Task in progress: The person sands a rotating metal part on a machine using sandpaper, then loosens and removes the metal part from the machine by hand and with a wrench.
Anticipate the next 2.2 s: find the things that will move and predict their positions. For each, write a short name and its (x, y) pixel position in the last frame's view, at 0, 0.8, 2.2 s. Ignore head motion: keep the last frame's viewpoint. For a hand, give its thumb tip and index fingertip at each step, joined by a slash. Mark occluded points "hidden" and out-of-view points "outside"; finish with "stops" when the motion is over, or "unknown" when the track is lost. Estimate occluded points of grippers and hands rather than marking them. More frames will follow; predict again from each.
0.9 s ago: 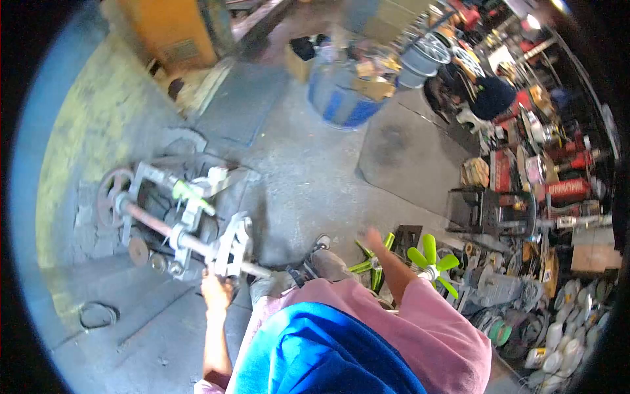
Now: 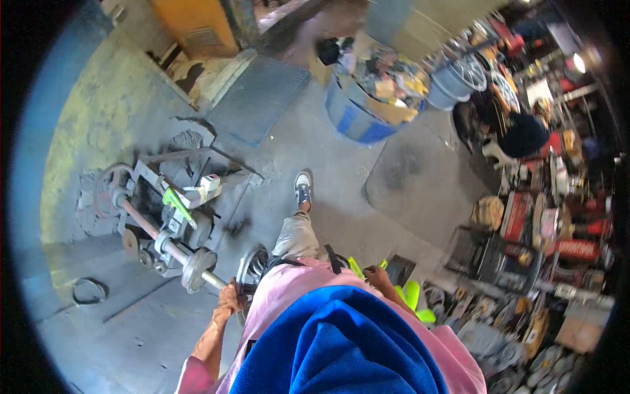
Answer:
silver spoked metal wheel center: (252, 276) (262, 104) (291, 0)
left hand: (242, 299)/(236, 285) (249, 113)/(247, 104) outside
right hand: (364, 271)/(365, 271) (244, 77)/(247, 76) (320, 27)/(316, 35)

